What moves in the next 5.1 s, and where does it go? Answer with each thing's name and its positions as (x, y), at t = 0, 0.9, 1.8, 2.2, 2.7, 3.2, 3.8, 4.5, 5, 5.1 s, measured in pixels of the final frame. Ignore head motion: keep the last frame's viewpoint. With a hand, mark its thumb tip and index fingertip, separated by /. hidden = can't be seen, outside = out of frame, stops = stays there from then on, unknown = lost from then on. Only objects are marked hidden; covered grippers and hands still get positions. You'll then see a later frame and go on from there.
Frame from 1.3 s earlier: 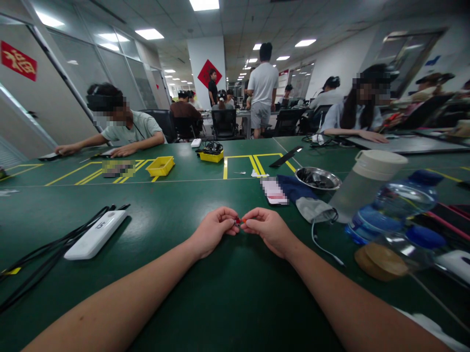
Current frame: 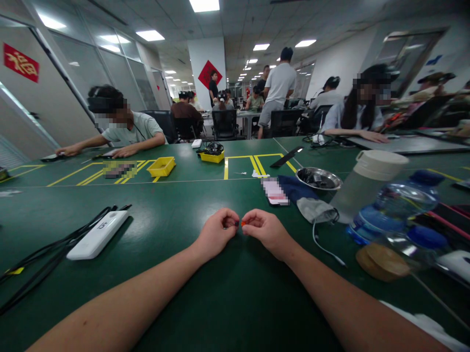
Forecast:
small black and silver part: hidden (228, 228) (227, 229) (226, 227) (230, 230) (225, 228) (239, 222) stops

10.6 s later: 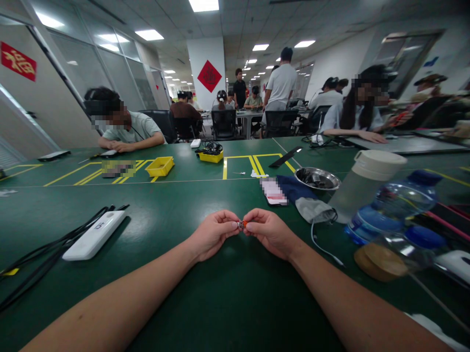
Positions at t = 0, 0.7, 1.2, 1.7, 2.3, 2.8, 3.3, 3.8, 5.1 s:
small black and silver part: (240, 226) (238, 225) (238, 224) (234, 216) hidden hidden (131, 235) (209, 224) (245, 232)
small orange plastic piece: (244, 225) (242, 224) hidden hidden hidden hidden (124, 240) (201, 230) (236, 227)
left hand: (239, 225)/(238, 221) (238, 224)/(239, 217) (238, 221)/(239, 218) (236, 217)/(241, 218) (239, 234)/(235, 233) (176, 238)/(179, 240) (123, 225)/(130, 221) (198, 208)/(208, 207) (234, 232)/(237, 233)
right hand: (248, 229)/(247, 221) (243, 231)/(243, 222) (242, 234)/(235, 220) (242, 231)/(238, 210) (245, 224)/(241, 214) (245, 228)/(240, 226) stops

